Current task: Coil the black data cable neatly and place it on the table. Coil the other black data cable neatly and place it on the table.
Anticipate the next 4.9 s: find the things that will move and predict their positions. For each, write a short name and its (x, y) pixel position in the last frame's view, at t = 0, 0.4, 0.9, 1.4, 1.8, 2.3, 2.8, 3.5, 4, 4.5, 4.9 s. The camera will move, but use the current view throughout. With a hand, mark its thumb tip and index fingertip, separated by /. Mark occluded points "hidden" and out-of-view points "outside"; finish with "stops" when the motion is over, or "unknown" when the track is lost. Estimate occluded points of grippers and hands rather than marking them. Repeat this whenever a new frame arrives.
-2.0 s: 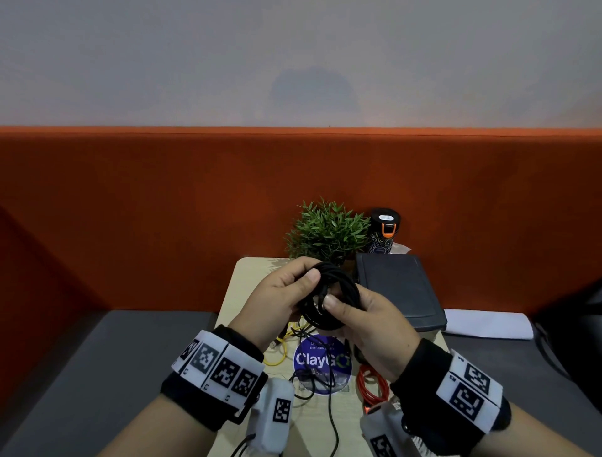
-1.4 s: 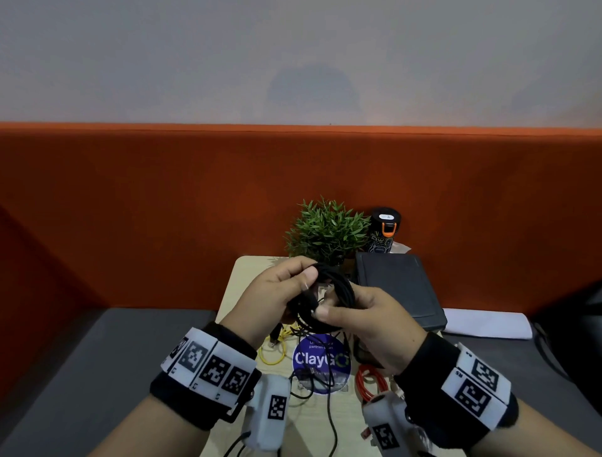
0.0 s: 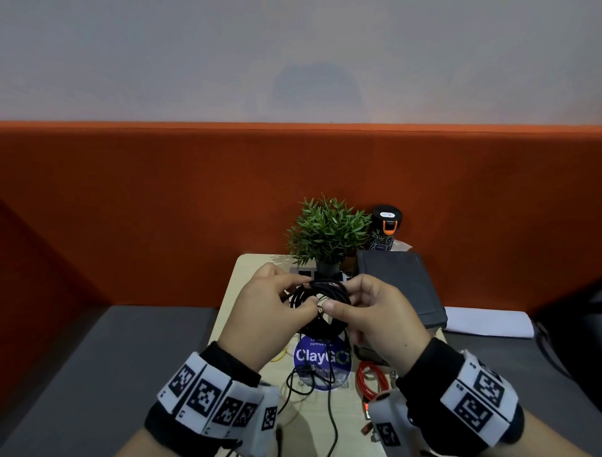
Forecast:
thick black data cable: (320, 307) (319, 303) (327, 293) (324, 296) (319, 306) (327, 310) (363, 360) (377, 376) (372, 377) (335, 367) (329, 372)
black data cable: (300, 381) (300, 381) (300, 381) (300, 381) (300, 381) (300, 381) (300, 381) (304, 382) (296, 380) (252, 352) (249, 329)
left hand: (316, 293)/(317, 274) (304, 282)/(309, 278) (293, 277)/(296, 255) (317, 295)/(315, 270) (310, 302)/(307, 294) (329, 315)/(328, 301) (336, 355)/(343, 349) (292, 401)/(301, 398) (281, 393)/(291, 392) (226, 368)/(237, 364) (242, 335)/(242, 334)
right hand: (323, 304)/(333, 298) (324, 301)/(325, 263) (329, 290)/(327, 263) (332, 290)/(323, 268) (325, 300)/(319, 274) (337, 302)/(331, 285) (376, 358)/(373, 355) (388, 383)/(397, 384) (383, 385)/(384, 391) (347, 371)/(349, 379) (345, 369)/(345, 364)

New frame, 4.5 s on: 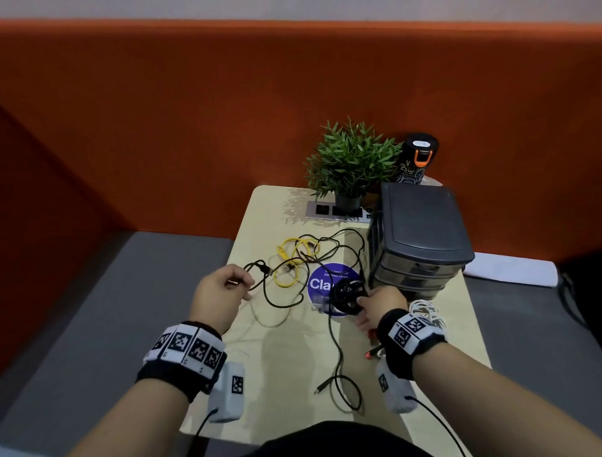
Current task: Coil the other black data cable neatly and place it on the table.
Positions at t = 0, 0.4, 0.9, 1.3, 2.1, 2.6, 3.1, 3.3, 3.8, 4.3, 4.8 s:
black data cable: (265, 273) (262, 247) (314, 281) (329, 201) (362, 231) (379, 235) (366, 219) (349, 225) (328, 215) (334, 236) (347, 244)
left hand: (240, 288)/(252, 285) (255, 256)/(256, 255) (319, 279)/(312, 250) (242, 211)/(242, 230) (335, 219)/(359, 197) (351, 253)/(377, 221) (349, 223)/(371, 244) (349, 221)/(375, 214) (317, 256)/(346, 194) (327, 215)/(355, 207) (338, 248)/(362, 243)
right hand: (359, 301)/(360, 308) (358, 299)/(358, 294) (319, 266)/(313, 267) (452, 201)/(438, 218) (370, 244)/(384, 252) (397, 237)/(391, 221) (368, 218)/(368, 242) (365, 229)/(344, 236) (361, 252)/(345, 227) (357, 246)/(347, 238) (328, 290)/(332, 290)

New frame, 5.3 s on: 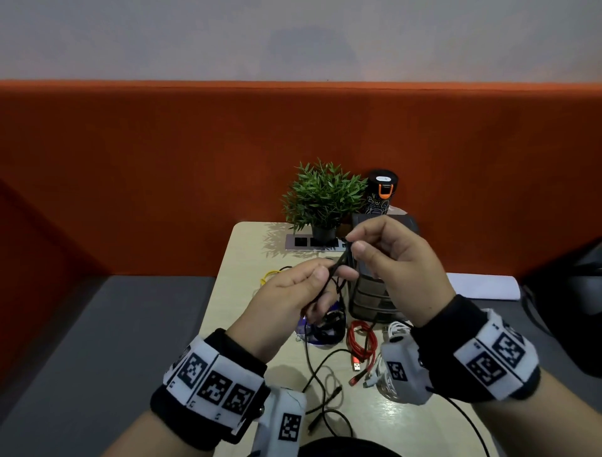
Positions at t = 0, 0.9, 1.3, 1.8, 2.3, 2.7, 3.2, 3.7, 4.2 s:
black data cable: (337, 267) (326, 278) (336, 258) (315, 260) (328, 279) (315, 258) (310, 265) (321, 277) (320, 276)
left hand: (327, 264)/(354, 273) (323, 265)/(334, 275) (325, 258)/(353, 261) (327, 264)/(335, 251) (335, 287)/(345, 292) (301, 246)/(332, 254) (322, 266)/(333, 253) (323, 288)/(323, 317) (301, 258)/(318, 294)
right hand: (352, 244)/(350, 243) (318, 296)/(315, 295) (341, 252)/(321, 244) (307, 313)/(300, 317) (345, 264)/(333, 261) (333, 275)/(310, 266) (304, 320)/(291, 312) (339, 257)/(326, 255) (339, 284)/(308, 252)

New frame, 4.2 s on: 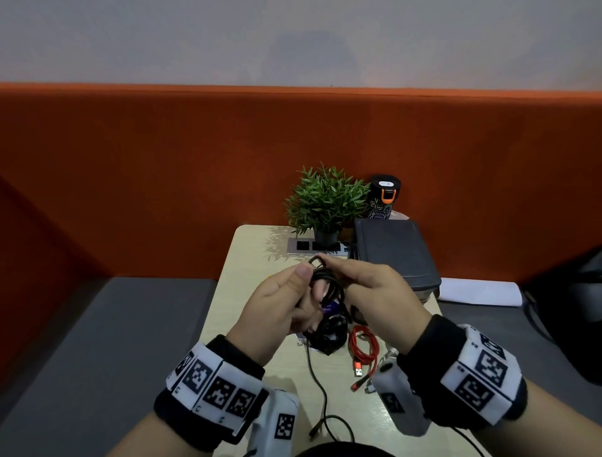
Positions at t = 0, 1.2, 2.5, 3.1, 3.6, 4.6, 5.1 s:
left hand: (306, 263)/(322, 300) (316, 271)/(313, 291) (316, 258)/(305, 274) (316, 255)/(313, 274) (324, 265)/(315, 292) (330, 280)/(339, 268) (323, 292)/(328, 277)
right hand: (343, 289)/(312, 257) (330, 300)/(314, 286) (338, 315)/(330, 319) (331, 284)/(327, 282) (324, 288)/(349, 275) (322, 281)/(328, 253) (327, 292)/(323, 261)

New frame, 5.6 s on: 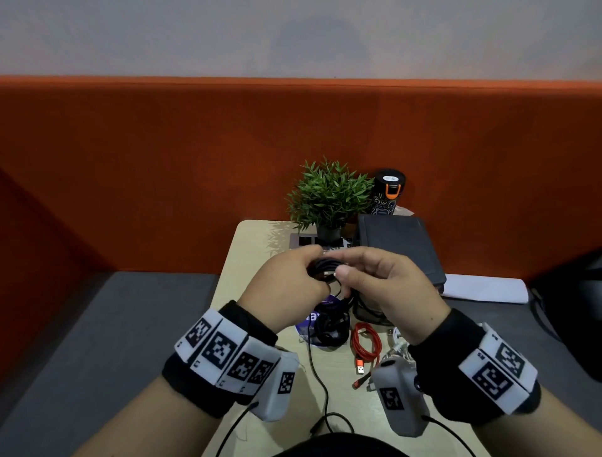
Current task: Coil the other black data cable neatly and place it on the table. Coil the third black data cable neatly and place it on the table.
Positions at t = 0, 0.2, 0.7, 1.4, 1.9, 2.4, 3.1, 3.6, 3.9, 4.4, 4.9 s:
black data cable: (327, 275) (335, 278) (346, 269) (338, 249) (347, 253) (349, 248) (339, 257) (355, 262) (353, 278) (345, 296) (357, 366)
left hand: (327, 280)/(336, 271) (332, 282)/(337, 287) (348, 277)/(352, 285) (326, 265)/(330, 263) (329, 266)/(341, 246) (326, 248)/(337, 236) (307, 242)/(322, 253) (322, 229)/(346, 227) (335, 260)/(348, 238) (313, 284)/(317, 276) (308, 319)/(313, 304)
right hand: (340, 270)/(326, 257) (341, 265)/(330, 255) (354, 250)/(346, 238) (354, 272)/(354, 264) (345, 262)/(336, 258) (344, 267)/(340, 250) (335, 269)/(329, 267) (334, 268)/(343, 266) (343, 266)/(339, 261) (356, 287)/(352, 280) (370, 362)/(365, 356)

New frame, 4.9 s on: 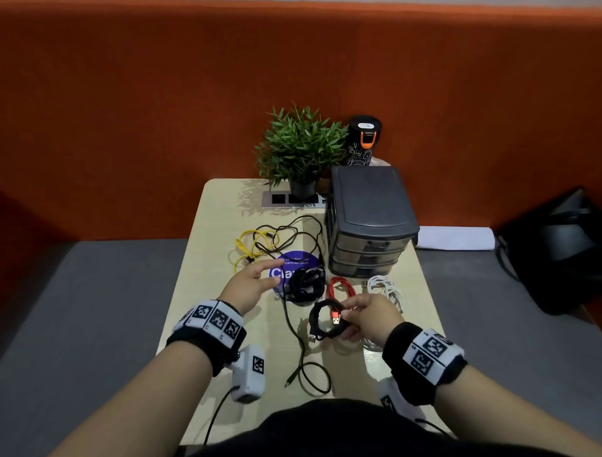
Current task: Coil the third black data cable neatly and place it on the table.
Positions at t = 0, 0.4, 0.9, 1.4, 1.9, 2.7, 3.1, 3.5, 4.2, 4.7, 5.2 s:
black data cable: (328, 318) (317, 320) (311, 325) stops
thin black data cable: (285, 306) (285, 306) (290, 266) (302, 227) (284, 211) (285, 196) (271, 207) (281, 217) (290, 195) (270, 204) (288, 223)
left hand: (281, 277)/(286, 261) (276, 272)/(280, 257) (278, 236)/(280, 223) (287, 264)/(295, 272) (245, 212)/(264, 224) (289, 211)/(312, 170) (276, 215)/(286, 163) (277, 222)/(302, 206) (277, 189)/(304, 198) (272, 191)/(287, 201) (282, 211)/(294, 237)
right hand: (344, 314)/(339, 309) (336, 320)/(336, 315) (288, 300)/(287, 297) (324, 189)/(312, 182) (323, 181)/(335, 196) (296, 212)/(282, 213) (283, 247)/(266, 233) (276, 247)/(269, 243) (295, 200)/(271, 189) (293, 236)/(262, 223) (289, 221)/(301, 231)

